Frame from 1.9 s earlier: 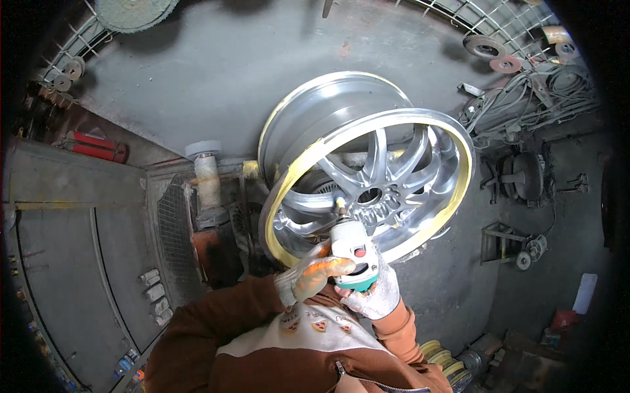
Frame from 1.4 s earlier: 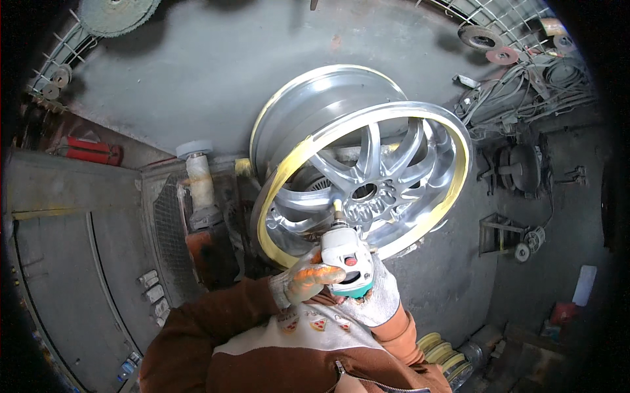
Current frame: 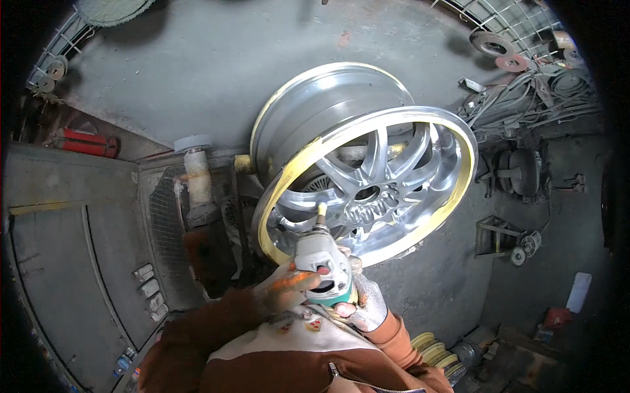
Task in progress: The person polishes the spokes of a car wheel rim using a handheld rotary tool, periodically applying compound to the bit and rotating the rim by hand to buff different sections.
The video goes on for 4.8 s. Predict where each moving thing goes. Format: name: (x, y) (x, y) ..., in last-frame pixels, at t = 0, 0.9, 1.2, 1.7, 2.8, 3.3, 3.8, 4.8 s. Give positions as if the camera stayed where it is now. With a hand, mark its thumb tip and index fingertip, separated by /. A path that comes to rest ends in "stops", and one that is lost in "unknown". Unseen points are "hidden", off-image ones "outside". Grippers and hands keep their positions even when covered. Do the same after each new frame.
grey and teal angle grinder with polishing bit: (324, 266) (309, 268) (332, 263) (333, 265) (331, 259) (332, 255) (335, 254) (322, 258)
left hand: (324, 279)/(332, 252) (295, 272)/(329, 252) (318, 265)/(347, 250) (323, 275)/(340, 257) (321, 259)/(344, 247) (327, 260)/(341, 247) (326, 254)/(345, 242) (310, 258)/(333, 244)
right hand: (332, 310)/(331, 270) (325, 308)/(326, 269) (340, 305)/(336, 270) (339, 308)/(339, 268) (340, 301)/(336, 267) (340, 298)/(334, 267) (344, 295)/(336, 263) (337, 300)/(332, 265)

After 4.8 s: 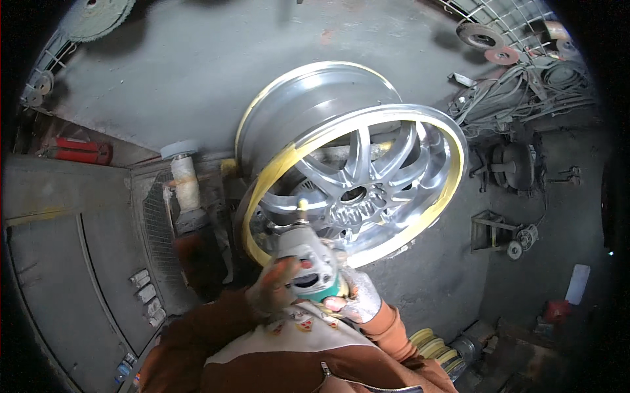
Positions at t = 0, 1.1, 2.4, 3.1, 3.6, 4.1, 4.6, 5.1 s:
grey and teal angle grinder with polishing bit: (307, 261) (290, 271) (291, 280) (293, 282) (297, 284) (299, 283) (316, 279) (326, 277)
left hand: (294, 263)/(319, 247) (272, 274)/(305, 256) (276, 284)/(300, 258) (281, 291)/(306, 264) (292, 296)/(312, 266) (293, 290)/(310, 263) (308, 299)/(322, 266) (320, 289)/(329, 260)
right hand: (324, 303)/(319, 268) (305, 313)/(307, 269) (306, 319)/(307, 271) (310, 316)/(307, 266) (314, 314)/(309, 269) (314, 315)/(315, 273) (330, 310)/(336, 274) (339, 309)/(345, 271)

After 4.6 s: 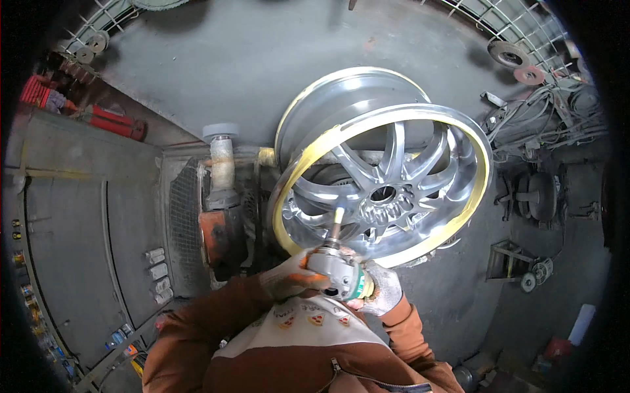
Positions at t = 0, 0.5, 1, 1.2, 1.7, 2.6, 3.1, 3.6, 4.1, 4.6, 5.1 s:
grey and teal angle grinder with polishing bit: (336, 271) (346, 271) (339, 269) (313, 263) (309, 257) (321, 244) (319, 240) (317, 232) (324, 255) (315, 248) (312, 246)
left hand: (326, 287)/(343, 259) (338, 280)/(351, 255) (337, 275)/(348, 255) (307, 265)/(321, 252) (303, 260)/(316, 249) (320, 245)/(327, 236) (317, 241)/(325, 236) (314, 235)/(320, 229) (321, 261)/(326, 246) (311, 252)/(320, 241) (309, 254)/(319, 242)
right hand: (344, 305)/(355, 271) (353, 304)/(364, 269) (348, 306)/(355, 269) (328, 301)/(337, 265) (328, 297)/(333, 261) (343, 281)/(335, 250) (343, 274)/(333, 246) (341, 268)/(330, 245) (346, 289)/(337, 254) (340, 284)/(337, 249) (337, 280)/(335, 248)

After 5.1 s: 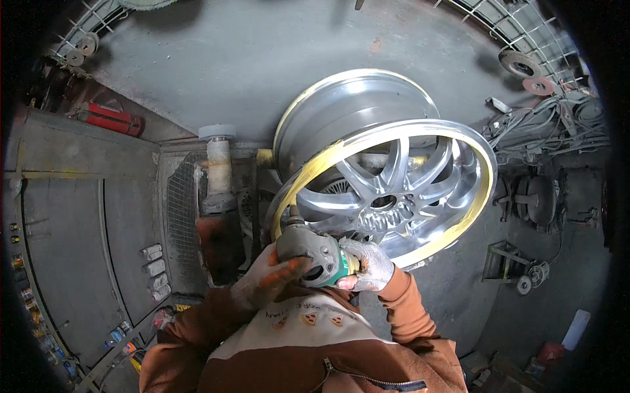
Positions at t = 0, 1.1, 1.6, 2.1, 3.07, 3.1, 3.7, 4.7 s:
grey and teal angle grinder with polishing bit: (311, 255) (320, 251) (322, 254) (323, 247) (318, 256) (321, 259) (324, 262) (323, 280)
left hand: (309, 266)/(319, 252) (317, 251)/(322, 245) (321, 258)/(325, 252) (321, 247)/(326, 241) (313, 256)/(319, 252) (314, 255)/(320, 253) (321, 261)/(326, 258) (324, 291)/(328, 273)
right hand: (335, 289)/(334, 255) (343, 289)/(336, 259) (345, 293)/(340, 262) (345, 283)/(337, 257) (342, 292)/(337, 263) (344, 295)/(340, 265) (344, 298)/(341, 264) (340, 315)/(343, 279)

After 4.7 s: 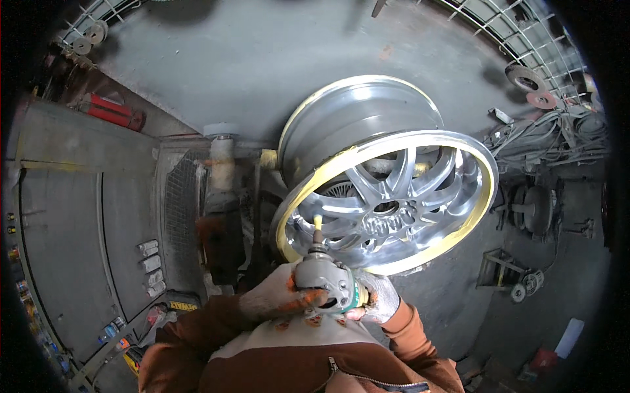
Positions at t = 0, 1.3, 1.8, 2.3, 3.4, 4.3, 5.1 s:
grey and teal angle grinder with polishing bit: (326, 283) (319, 255) (324, 257) (320, 246) (325, 256) stops
left hand: (327, 293)/(331, 276) (319, 258)/(322, 254) (326, 258)/(325, 253) (328, 244)/(325, 246) (326, 260)/(327, 256) (325, 257)/(326, 255) (331, 259)/(331, 253)
right hand: (341, 317)/(345, 282) (339, 295)/(331, 267) (340, 296)/(332, 263) (340, 285)/(326, 259) (343, 300)/(335, 267) (341, 295)/(331, 264) (343, 300)/(333, 270)

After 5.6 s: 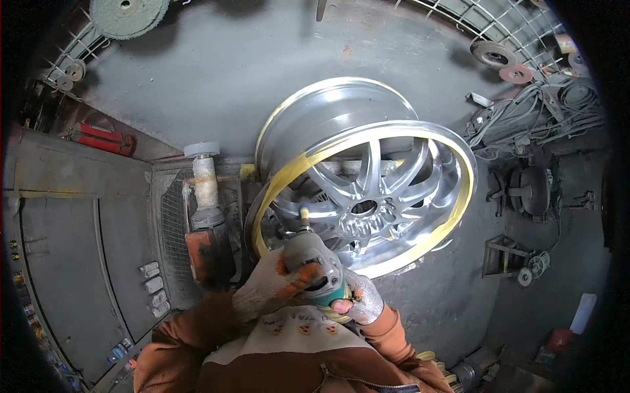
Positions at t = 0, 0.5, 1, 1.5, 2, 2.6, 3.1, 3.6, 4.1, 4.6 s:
grey and teal angle grinder with polishing bit: (315, 266) (328, 273) (339, 275) (320, 279) (343, 272) (344, 274) (331, 270) (328, 266) (294, 265) (307, 277)
left hand: (316, 269)/(318, 264) (332, 274)/(330, 265) (342, 281)/(343, 267) (319, 278)/(321, 277) (346, 277)/(347, 264) (350, 276)/(350, 262) (336, 271)/(336, 257) (333, 267)/(334, 257) (295, 271)/(296, 265) (310, 286)/(311, 273)
right hand: (333, 305)/(324, 279) (343, 308)/(333, 278) (351, 313)/(342, 283) (336, 316)/(331, 281) (354, 309)/(346, 279) (357, 311)/(348, 277) (346, 306)/(337, 279) (344, 306)/(337, 273) (315, 306)/(313, 276) (325, 314)/(324, 277)

